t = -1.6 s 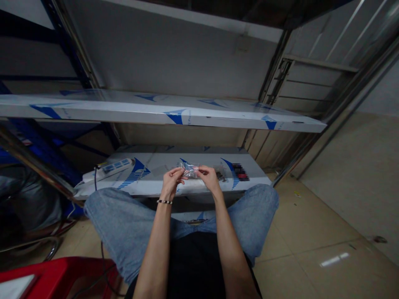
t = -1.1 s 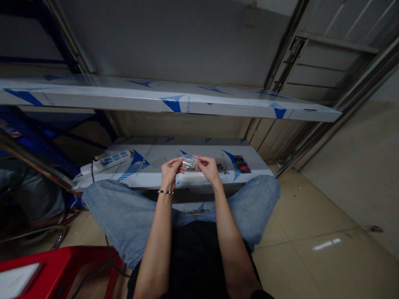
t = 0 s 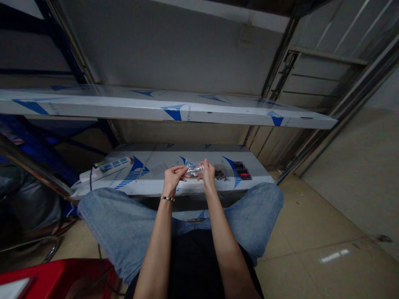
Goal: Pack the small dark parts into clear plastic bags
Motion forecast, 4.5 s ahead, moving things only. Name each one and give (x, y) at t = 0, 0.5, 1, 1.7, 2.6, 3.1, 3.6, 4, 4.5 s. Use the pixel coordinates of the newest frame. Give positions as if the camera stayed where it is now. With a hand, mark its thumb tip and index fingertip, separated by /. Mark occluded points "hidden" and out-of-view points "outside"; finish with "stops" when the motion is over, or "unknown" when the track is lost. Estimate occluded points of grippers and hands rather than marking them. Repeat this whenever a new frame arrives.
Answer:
small clear plastic bag: (195, 169) (198, 173) (199, 174) (199, 174) (167, 151) (171, 172) (167, 169) stops
left hand: (189, 167)/(187, 168) (196, 168)/(195, 173) (197, 171)/(197, 174) (198, 171)/(198, 172) (164, 156)/(166, 159) (174, 174)/(172, 176) (175, 174)/(171, 170) (189, 176)/(187, 170) (191, 176)/(193, 173)
right hand: (207, 158)/(200, 163) (209, 171)/(203, 171) (205, 173)/(203, 174) (207, 172)/(204, 175) (207, 174)/(210, 177) unknown

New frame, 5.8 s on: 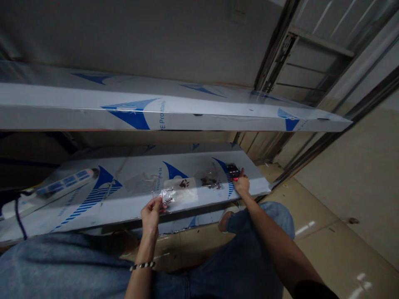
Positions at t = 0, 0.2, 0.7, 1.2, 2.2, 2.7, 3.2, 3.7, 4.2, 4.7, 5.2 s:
black smartphone: (234, 173) (232, 173) (238, 172) (239, 170) (244, 181) (246, 184) stops
left hand: (163, 197)/(164, 198) (161, 197)/(161, 198) (160, 197)/(160, 199) (159, 197)/(160, 199) (171, 194)/(171, 196) (166, 192)/(168, 192) (170, 194)/(168, 194) (164, 194)/(164, 193) (166, 194)/(165, 194) (173, 195)/(171, 194) (174, 195)/(173, 195)
right hand: (232, 178)/(244, 168) (234, 182)/(245, 167) (236, 182)/(258, 169) (237, 181)/(260, 167) (234, 174)/(244, 168) (176, 187)/(180, 185) (171, 189)/(171, 190) (250, 167)/(250, 165) unknown

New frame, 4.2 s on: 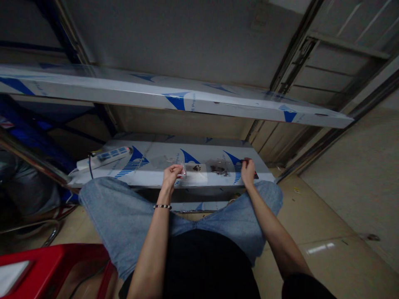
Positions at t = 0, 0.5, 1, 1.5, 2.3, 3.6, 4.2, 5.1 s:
small clear plastic bag: (181, 172) (186, 175) (187, 175) (190, 174) (189, 170) (193, 170) stops
left hand: (184, 167)/(182, 169) (189, 169)/(186, 170) (190, 170)/(188, 171) (189, 172)/(190, 173) (183, 165)/(186, 167) (191, 164)/(191, 164) (193, 170)/(192, 175) (198, 176)/(198, 177)

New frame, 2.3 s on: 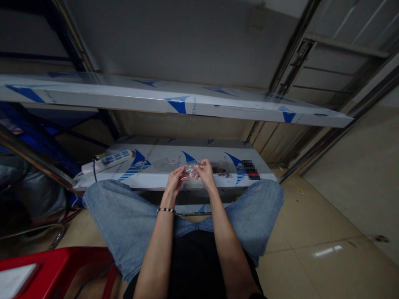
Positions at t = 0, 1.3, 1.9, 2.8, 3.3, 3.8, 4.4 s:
small clear plastic bag: (191, 172) (195, 172) (197, 173) (198, 174) (198, 172) (198, 169) (172, 168)
left hand: (185, 167)/(188, 169) (193, 166)/(193, 166) (195, 171)/(194, 176) (200, 178)/(200, 179) (198, 177)/(199, 179) (195, 170)/(194, 171) (175, 170)/(173, 167)
right hand: (194, 166)/(201, 165) (201, 169)/(197, 171) (204, 170)/(203, 175) unknown

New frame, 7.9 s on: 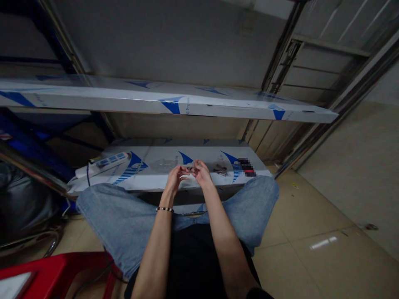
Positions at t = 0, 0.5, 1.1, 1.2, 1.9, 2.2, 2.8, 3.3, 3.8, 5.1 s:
small clear plastic bag: (190, 170) (190, 172) (186, 169) (186, 169) (189, 170) (193, 170) (187, 163) (187, 167) (193, 169) (198, 172)
left hand: (183, 165)/(186, 169) (190, 169)/(188, 171) (189, 164)/(187, 166) (189, 164)/(188, 166) (187, 170)/(188, 171) (189, 167)/(189, 169) (185, 162)/(184, 166) (183, 164)/(181, 167) (190, 165)/(189, 165) (197, 171)/(199, 174)
right hand: (194, 164)/(195, 163) (192, 167)/(190, 165) (186, 164)/(188, 166) (186, 165)/(188, 166) (193, 167)/(192, 168) (195, 167)/(197, 164) (193, 161)/(195, 160) (189, 168)/(189, 162) (201, 161)/(196, 163) unknown

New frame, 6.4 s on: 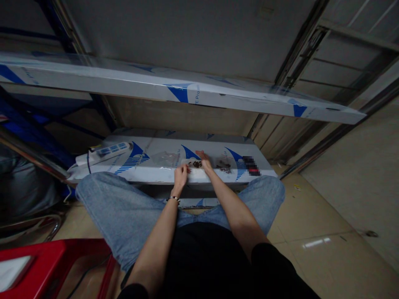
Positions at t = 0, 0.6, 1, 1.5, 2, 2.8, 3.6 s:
small clear plastic bag: hidden hidden hidden hidden (226, 163) (197, 168) (193, 170)
left hand: (187, 164)/(191, 167) (195, 172)/(197, 166) (196, 180)/(201, 172) (197, 179)/(200, 175) (198, 179)/(201, 174) (198, 163)/(196, 167) (200, 166)/(194, 172)
right hand: (202, 152)/(199, 153) (223, 162)/(222, 161) (205, 153)/(205, 154) (206, 160)/(204, 160) (225, 163)/(224, 162) (204, 164)/(202, 163) (191, 163)/(193, 165)

